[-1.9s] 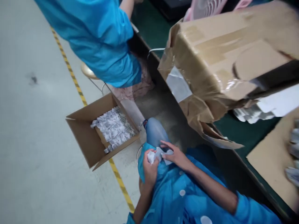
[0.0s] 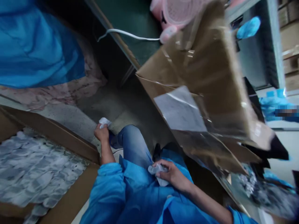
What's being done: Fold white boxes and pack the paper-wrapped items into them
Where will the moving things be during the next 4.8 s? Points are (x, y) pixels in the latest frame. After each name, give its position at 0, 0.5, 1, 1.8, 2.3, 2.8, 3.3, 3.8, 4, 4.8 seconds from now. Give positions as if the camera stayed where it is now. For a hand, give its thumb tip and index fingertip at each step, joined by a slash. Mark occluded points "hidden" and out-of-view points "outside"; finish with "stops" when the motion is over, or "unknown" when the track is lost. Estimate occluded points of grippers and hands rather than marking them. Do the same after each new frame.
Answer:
handful of paper-wrapped items: (160, 173) (285, 196) hidden hidden hidden hidden hidden hidden hidden hidden
handful of paper-wrapped items: (104, 123) (260, 204) (239, 131) hidden hidden hidden hidden hidden hidden hidden
white folding box: hidden (221, 108) (221, 108) (226, 105) (223, 103) (238, 131) (255, 165) (253, 177) (245, 177) (243, 177)
left hand: (107, 123)/(103, 124) (266, 212)/(250, 206) (243, 134)/(241, 129) (228, 112)/(225, 104) (230, 110)/(219, 106) unknown
right hand: (155, 175)/(152, 168) (288, 192)/(278, 178) (245, 143)/(246, 139) (262, 148)/(260, 141) unknown

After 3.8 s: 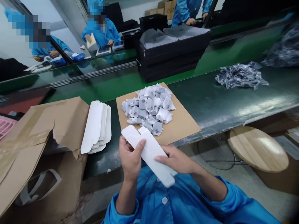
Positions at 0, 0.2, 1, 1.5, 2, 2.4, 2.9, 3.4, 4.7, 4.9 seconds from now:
white folding box: (149, 152) (153, 154) (158, 150) (144, 145) (146, 149) (146, 151) (149, 153) (147, 155) (129, 154) (130, 154)
paper-wrapped item: (147, 129) (147, 129) (147, 129) (147, 129) (147, 129) (147, 129) (147, 129) (147, 129) (145, 126) (140, 128)
left hand: (140, 139)/(131, 135) (135, 144)/(133, 139) (139, 149)/(142, 146) (151, 137)/(130, 124) (152, 146)/(137, 128) (152, 149)/(144, 138) (154, 152)/(147, 139) (154, 156)/(138, 134) (113, 143)/(110, 140) (117, 148)/(106, 142)
right hand: (157, 160)/(152, 156) (157, 157)/(154, 147) (163, 150)/(156, 142) (148, 152)/(149, 128) (146, 145)/(142, 134) (149, 145)/(146, 137) (148, 142)/(147, 139) (148, 144)/(144, 144) (145, 137)/(141, 136) (143, 133)/(139, 131)

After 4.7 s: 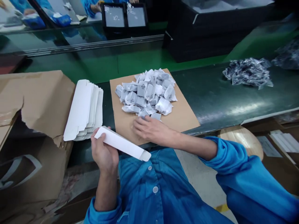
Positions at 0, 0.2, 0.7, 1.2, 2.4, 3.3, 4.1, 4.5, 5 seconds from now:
white folding box: (122, 144) (123, 144) (126, 146) (127, 142) (156, 137) (197, 101) stops
white folding box: (78, 110) (78, 110) (78, 110) (78, 110) (78, 110) (77, 104) (131, 133) (145, 138) (149, 108)
paper-wrapped item: (142, 116) (137, 118) (176, 120) (155, 125) hidden hidden hidden hidden hidden
left hand: (104, 131)/(100, 127) (109, 137)/(95, 130) (127, 147)/(130, 135) (134, 141)/(132, 129) (164, 138)/(161, 121) (83, 119)/(82, 117) (109, 131)/(111, 131) (126, 140)/(131, 133) unknown
right hand: (141, 127)/(137, 126) (139, 123)/(136, 121) (176, 121)/(172, 113) (160, 134)/(161, 120) (167, 126)/(164, 116) (141, 122)/(131, 123) (143, 141)/(138, 119) (153, 140)/(144, 125) (155, 128)/(158, 115)

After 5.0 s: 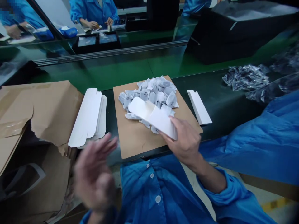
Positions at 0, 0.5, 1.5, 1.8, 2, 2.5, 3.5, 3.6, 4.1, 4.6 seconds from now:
white folding box: (153, 117) (136, 157) (144, 163) (138, 166) (128, 152) (137, 146) (149, 150) (150, 149) (192, 116) (182, 111)
paper-wrapped item: (158, 126) (158, 126) (158, 126) (158, 126) (157, 126) (166, 128) (166, 144) (166, 143) hidden hidden
right hand: (159, 137)/(162, 123) (144, 147)/(138, 136) (145, 160)/(142, 158) (144, 159)/(139, 151) (160, 134)/(150, 128) (167, 133)/(168, 127) (170, 150)/(163, 135) (168, 150)/(165, 132) (201, 103)/(197, 88) (186, 114)/(185, 104)

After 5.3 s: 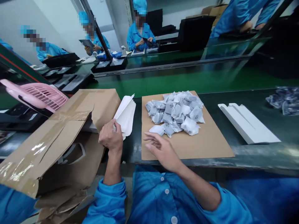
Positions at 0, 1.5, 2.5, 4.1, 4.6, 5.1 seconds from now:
white folding box: (122, 112) (175, 159) (165, 161) (156, 167) (144, 166) (145, 165)
left hand: (114, 122)/(115, 120) (149, 150)/(153, 147) (169, 164)/(165, 151) (161, 164)/(150, 140) (158, 172)/(137, 153) unknown
right hand: (148, 144)/(145, 134) (181, 160)/(173, 149) (177, 135)/(173, 142) (159, 163)/(153, 147) (160, 181)/(156, 155) (156, 186)/(151, 162)

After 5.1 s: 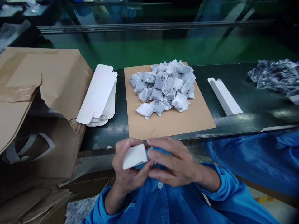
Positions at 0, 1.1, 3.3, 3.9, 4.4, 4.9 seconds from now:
white folding box: (135, 157) (128, 142) (154, 146) (165, 134) (239, 100) (239, 100)
white folding box: (96, 93) (96, 93) (96, 93) (96, 93) (97, 92) (145, 101)
paper-wrapped item: (145, 110) (153, 122) hidden hidden hidden hidden
right hand: (150, 174)/(144, 152) (152, 124)/(144, 116) (165, 126)/(162, 113) (187, 116)/(188, 106) (234, 73)/(235, 76) (149, 113)/(143, 106)

